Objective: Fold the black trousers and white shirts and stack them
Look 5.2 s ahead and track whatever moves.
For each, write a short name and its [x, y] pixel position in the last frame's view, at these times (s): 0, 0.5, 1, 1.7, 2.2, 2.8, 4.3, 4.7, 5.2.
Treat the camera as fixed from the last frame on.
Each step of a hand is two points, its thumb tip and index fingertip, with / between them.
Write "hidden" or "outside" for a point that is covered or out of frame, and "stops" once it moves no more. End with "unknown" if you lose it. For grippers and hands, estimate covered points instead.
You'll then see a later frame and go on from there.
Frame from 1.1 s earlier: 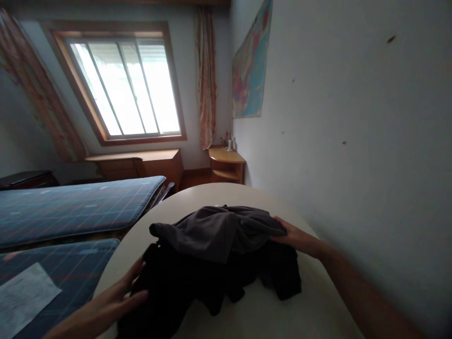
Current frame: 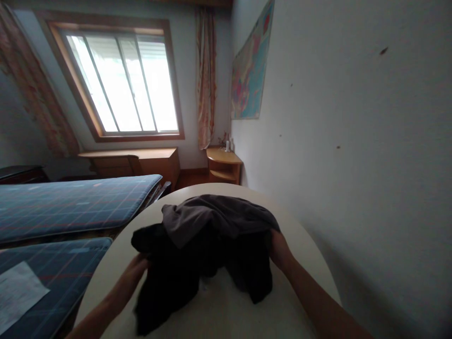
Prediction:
dark grey shirt: [219, 216] [221, 215] [211, 241] [170, 200] [169, 200] stops
black garment with white and yellow print: [194, 266] [194, 280] [124, 297] [152, 254] [152, 253] [113, 254] [144, 228] stops
left hand: [155, 253]/[158, 244] [191, 251]/[187, 234] [176, 279]/[164, 265] [160, 222]/[142, 210] [157, 223]/[142, 212] [156, 223]/[144, 204] [222, 241]/[226, 230] [222, 240]/[225, 230] [184, 214]/[184, 206]
right hand: [264, 221]/[257, 216] [248, 200]/[244, 190] [246, 250]/[240, 231] [195, 200]/[192, 196] [195, 211]/[195, 199] [203, 214]/[207, 201] [229, 239]/[231, 225] stops

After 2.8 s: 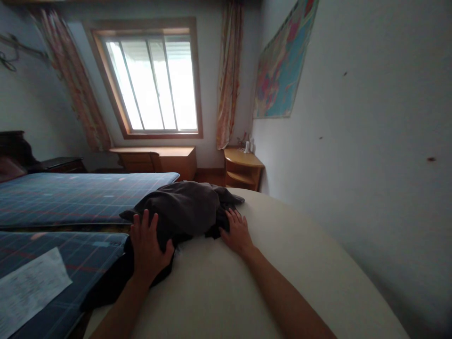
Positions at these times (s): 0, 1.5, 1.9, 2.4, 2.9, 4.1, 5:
dark grey shirt: [185, 207] [181, 212] [181, 212] [182, 209] [194, 222] [259, 251] [264, 246]
black garment with white and yellow print: [121, 275] [158, 239] stops
left hand: [171, 237]/[159, 214] [245, 267]/[249, 252] [244, 265]/[248, 252] [202, 228]/[202, 218] [239, 250]/[246, 249] [244, 250]/[243, 251] [253, 317]/[254, 259]
right hand: [222, 228]/[226, 212] [254, 267]/[255, 246] [254, 266]/[255, 246] [254, 266]/[255, 246] [248, 267]/[253, 235] [255, 288]/[254, 246] [286, 250]/[292, 232]

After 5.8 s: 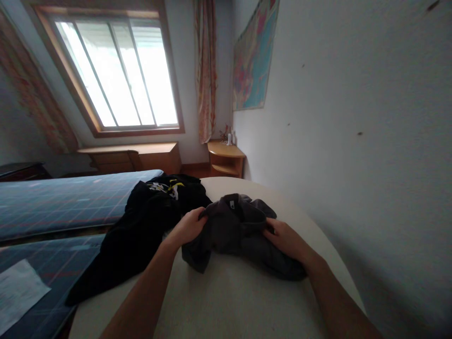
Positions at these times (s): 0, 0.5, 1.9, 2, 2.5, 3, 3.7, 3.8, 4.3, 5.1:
dark grey shirt: [239, 234] [245, 251] [243, 254] [242, 255] [248, 244] [239, 230] [243, 230] [244, 230] [249, 223] [244, 220]
left hand: [209, 216]/[211, 218] [223, 250]/[223, 246] [228, 204]/[227, 208] [229, 217]/[226, 212] [225, 250]/[217, 231] [199, 204]/[205, 203] [211, 254]/[208, 213] [209, 256]/[211, 213] [193, 206]/[184, 188] [193, 229]/[195, 207]
right hand: [262, 229]/[258, 227] [261, 235]/[253, 237] [262, 235]/[254, 238] [262, 230]/[256, 230] [278, 216]/[278, 216] [263, 228]/[262, 225] [261, 229]/[268, 215] [262, 230]/[263, 218] [282, 211]/[284, 204] [261, 235]/[255, 222]

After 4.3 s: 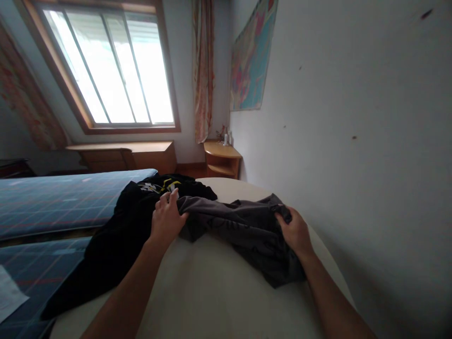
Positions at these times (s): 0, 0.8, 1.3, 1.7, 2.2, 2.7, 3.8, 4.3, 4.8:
dark grey shirt: [244, 226] [238, 223] [239, 216] [243, 219] [247, 213] [251, 216] [246, 227] [245, 224] [249, 225]
left hand: [186, 209]/[177, 190] [185, 232]/[188, 209] [182, 207]/[184, 206] [201, 232]/[203, 215] [203, 222]/[208, 211] [196, 214]/[200, 208] [217, 234]/[216, 223] [207, 216]/[206, 214] [215, 218]/[210, 211]
right hand: [277, 214]/[279, 207] [256, 239]/[250, 225] [265, 225]/[263, 223] [256, 251]/[253, 237] [289, 208]/[292, 207] [301, 210]/[303, 207] [264, 217]/[262, 215] [246, 246]/[243, 237] [267, 214]/[266, 214]

